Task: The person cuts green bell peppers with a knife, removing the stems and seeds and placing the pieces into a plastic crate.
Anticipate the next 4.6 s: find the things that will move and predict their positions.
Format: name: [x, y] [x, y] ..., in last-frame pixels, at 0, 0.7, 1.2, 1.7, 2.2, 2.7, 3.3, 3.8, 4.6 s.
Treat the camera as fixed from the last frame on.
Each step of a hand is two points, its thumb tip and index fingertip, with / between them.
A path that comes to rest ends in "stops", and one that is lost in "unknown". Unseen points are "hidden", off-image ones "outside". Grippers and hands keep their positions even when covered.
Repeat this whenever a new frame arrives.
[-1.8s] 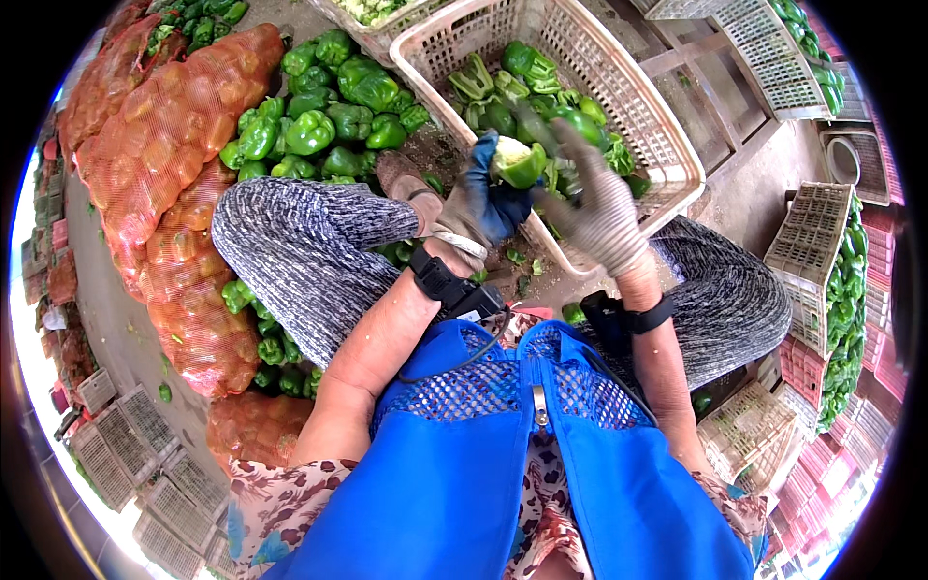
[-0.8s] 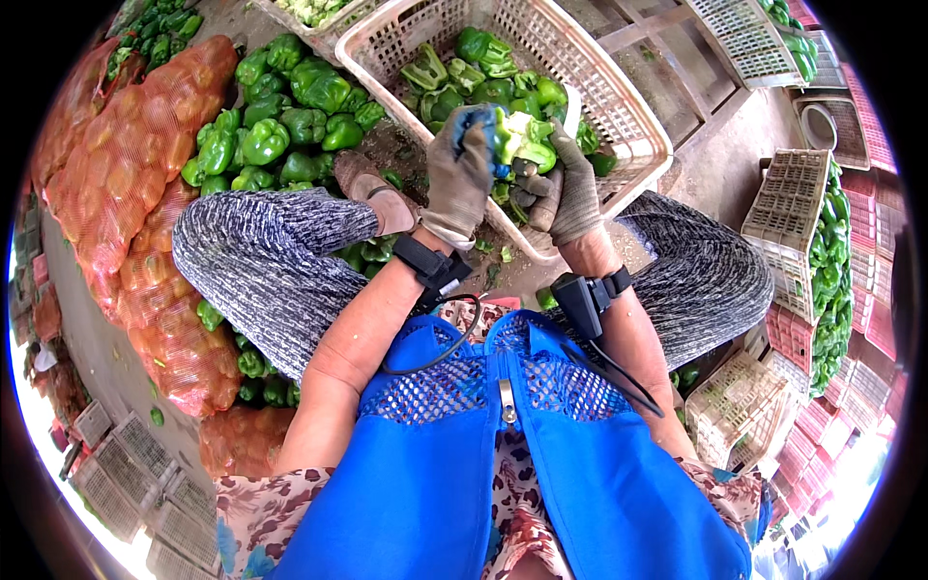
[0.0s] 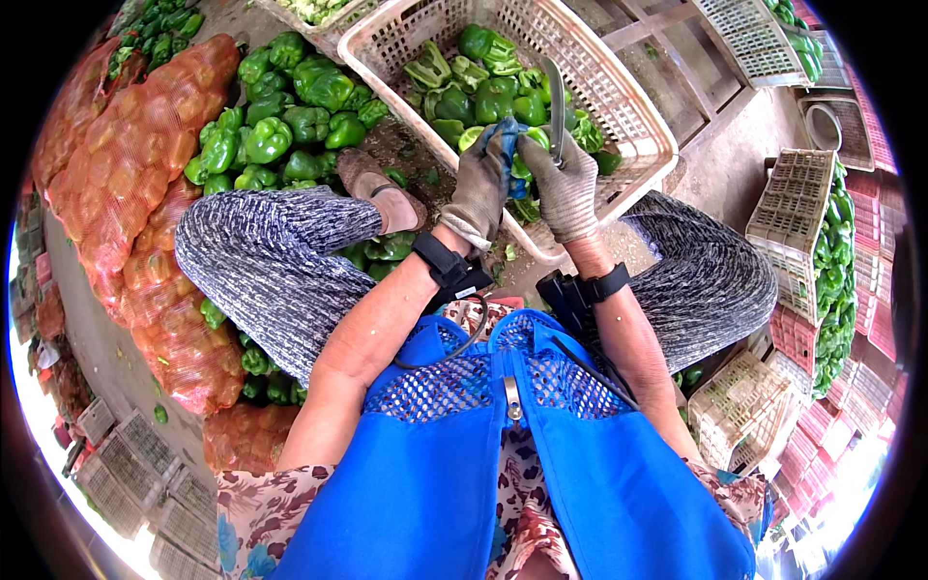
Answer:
knife: [555, 112] [569, 104] [543, 126] [509, 110] hidden hidden [487, 147] [501, 135] [529, 114]
green bell pepper: [519, 151] outside hidden hidden hidden hidden hidden hidden hidden
green bell pepper: hidden hidden hidden [297, 132] [515, 86] [493, 105] [457, 150] [471, 151] [448, 107]
left hand: [505, 124]/[516, 133] outside [272, 120]/[251, 151] [284, 110]/[262, 134] [530, 122]/[461, 33] [496, 147]/[463, 95] [458, 184]/[426, 136] [466, 190]/[433, 132] [430, 130]/[429, 103]
right hand: [520, 148]/[527, 144] [565, 123]/[552, 135] [548, 144]/[529, 139] [514, 129]/[500, 138] [556, 102]/[517, 125] [552, 121]/[529, 111] [493, 190]/[505, 145] [484, 185]/[498, 157] [542, 130]/[505, 132]

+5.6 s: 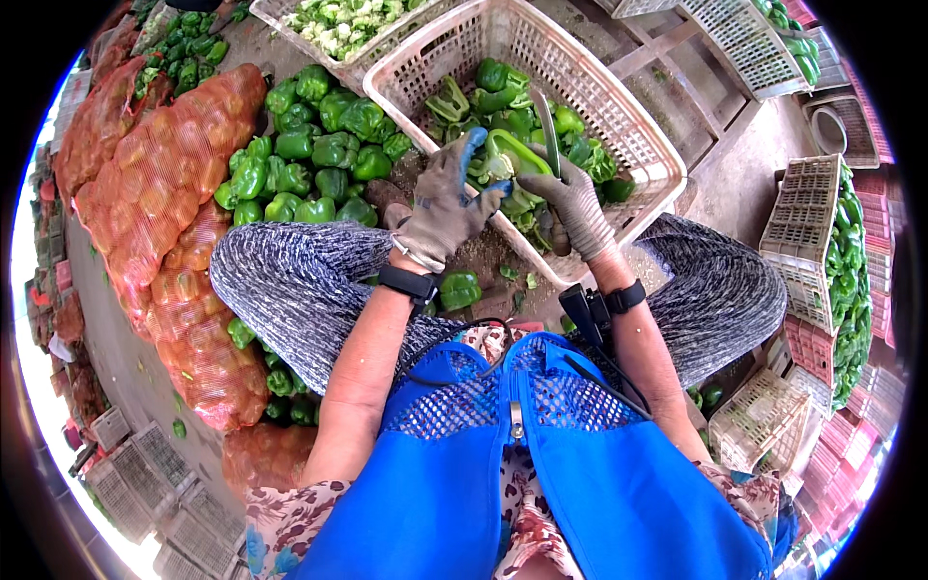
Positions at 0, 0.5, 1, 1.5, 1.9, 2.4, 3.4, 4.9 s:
knife: [548, 133] [540, 153] [553, 151] [611, 109] [515, 167] [514, 163] [536, 150] [618, 143]
green bell pepper: [508, 162] [526, 194] [531, 200] [590, 158] [498, 85] stops
left hand: [499, 187]/[479, 132] [511, 202]/[515, 152] [501, 189]/[506, 155] [442, 153]/[476, 138] [495, 174]/[522, 195] [489, 173]/[519, 191] [483, 152]/[511, 170] [564, 127]/[574, 149]
right hand: [526, 180]/[527, 157] [529, 200]/[529, 182] [555, 194]/[540, 196] [617, 159]/[577, 158] [524, 204]/[527, 169] [514, 204]/[512, 176] [517, 195]/[521, 192] [580, 203]/[580, 162]

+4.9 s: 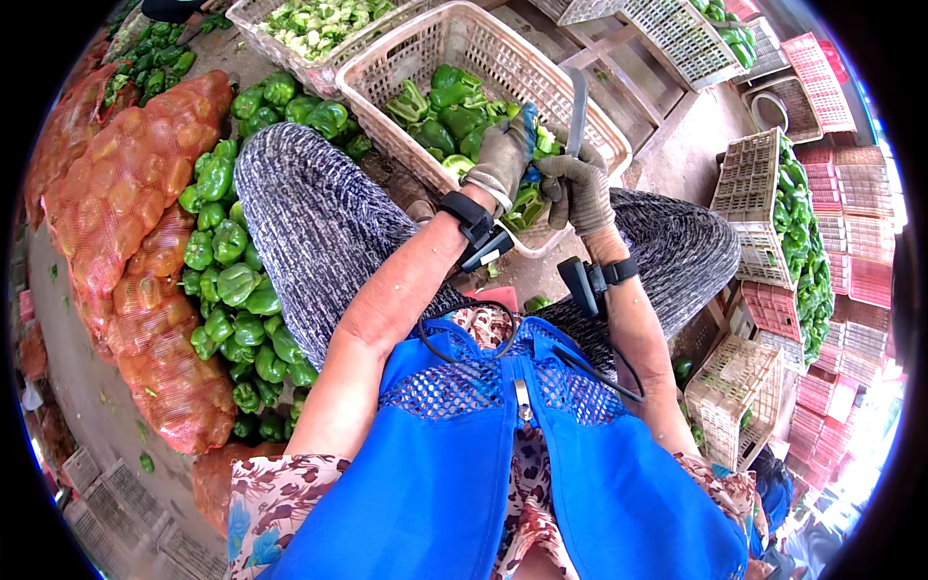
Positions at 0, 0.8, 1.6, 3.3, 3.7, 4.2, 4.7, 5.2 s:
knife: [577, 113] [577, 134] [582, 159] [512, 85] [538, 89] [507, 135] [537, 131] [569, 127]
green bell pepper: hidden hidden [372, 155] [470, 110] [501, 127] [476, 129] [505, 130] [534, 138]
left hand: [527, 108]/[535, 129] [504, 106]/[487, 119] [391, 145]/[378, 156] [468, 123]/[445, 89] [500, 164]/[492, 99] [490, 159]/[454, 105] [509, 155]/[477, 106] [528, 152]/[513, 104]
right hand: [548, 163]/[544, 134] [556, 158]/[558, 157] [580, 149]/[562, 153] [519, 117]/[500, 132] [530, 138]/[522, 113] [519, 182]/[529, 136] [510, 190]/[505, 166] [559, 153]/[541, 161]

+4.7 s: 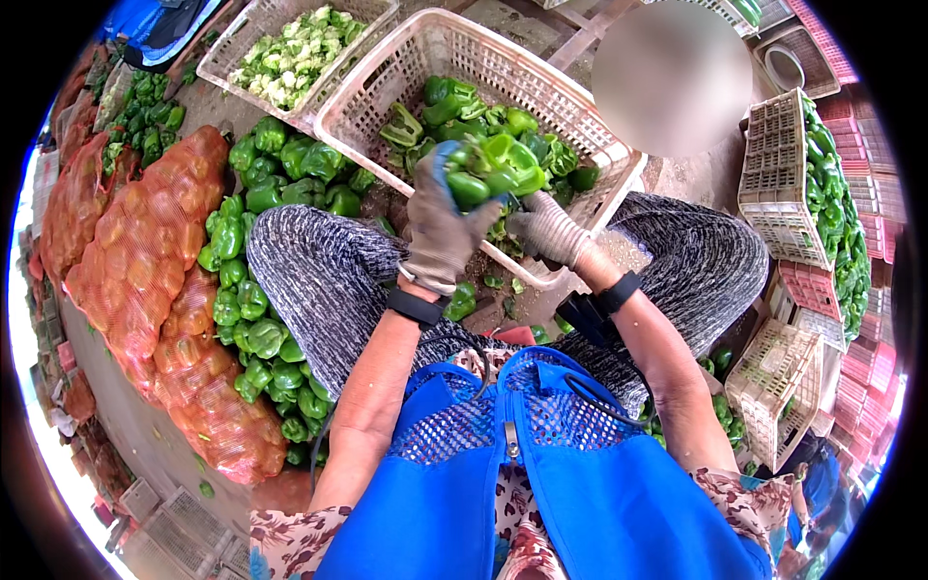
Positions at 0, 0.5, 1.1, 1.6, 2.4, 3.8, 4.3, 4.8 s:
knife: [527, 160] [561, 154] hidden hidden [541, 136] [557, 172] [593, 146] [617, 138]
green bell pepper: [489, 170] [521, 177] [531, 182] [482, 151] [500, 174] hidden hidden hidden
green bell pepper: hidden hidden hidden hidden hidden [318, 264] [273, 244] [218, 219]
left hand: [498, 197]/[453, 149] [513, 201]/[491, 139] [523, 199]/[511, 153] [497, 172]/[487, 143] [459, 157]/[456, 131] [308, 285]/[286, 282] [326, 269]/[295, 263] [203, 209]/[199, 216]
right hand: [512, 223]/[505, 193] [552, 189]/[535, 198] [545, 217]/[566, 205] [527, 224]/[538, 195] [531, 182]/[531, 149] [565, 186]/[553, 193] [582, 163]/[571, 166] [603, 147]/[591, 148]

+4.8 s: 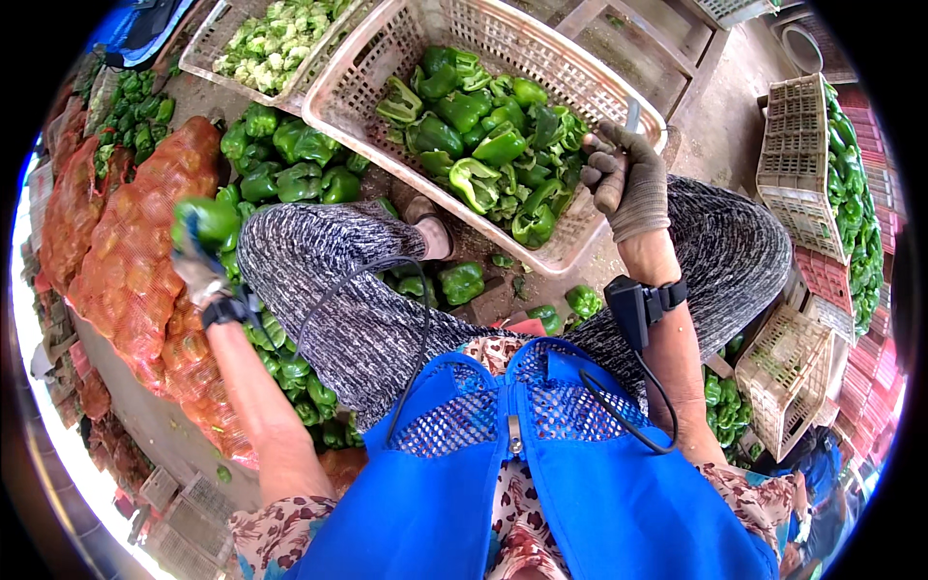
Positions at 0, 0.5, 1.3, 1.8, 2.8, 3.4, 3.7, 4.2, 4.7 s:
knife: [632, 116] [519, 100] [474, 159] [483, 151] [508, 129] [486, 147] [519, 126] [565, 104] [573, 112]
green bell pepper: [207, 225] [500, 156] [451, 175] [442, 183] [485, 205] [488, 220] [493, 214] [505, 165] hidden
left hand: [190, 217]/[189, 222] [522, 212]/[459, 113] [479, 216]/[411, 154] [468, 201]/[415, 162] [452, 241]/[466, 163] [489, 277]/[496, 213] [469, 233]/[497, 182] [438, 135]/[436, 124] [264, 22]/[300, 18]
right hand: [617, 127]/[603, 126] [545, 133]/[517, 155] [493, 214]/[498, 162] [483, 210]/[473, 189] [531, 177]/[516, 184] [525, 163]/[498, 177] [533, 160]/[506, 180] [545, 135]/[535, 146] [550, 128]/[545, 145]

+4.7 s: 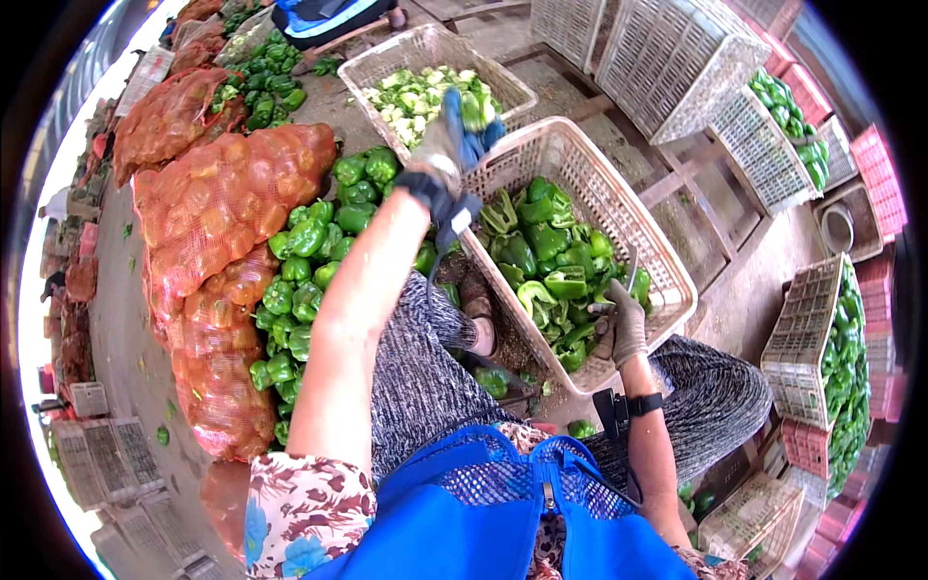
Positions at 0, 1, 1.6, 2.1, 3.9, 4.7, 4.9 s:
knife: [632, 270] [623, 302] [585, 263] [608, 232] [579, 272] [601, 268] [602, 275]
green bell pepper: hidden [407, 339] [342, 268] [575, 271] [562, 299] [579, 322] [578, 326]
left hand: [448, 96]/[472, 110] [415, 362]/[373, 340] [357, 271]/[338, 264] [571, 319]/[575, 233] [558, 315]/[563, 296] [575, 317]/[587, 298] [578, 324]/[585, 301]
right hand: [612, 278]/[603, 290] [627, 301]/[615, 305] [582, 294]/[578, 277] [603, 275]/[584, 257] [595, 295]/[576, 302] [605, 291]/[585, 301] [599, 299]/[581, 308]

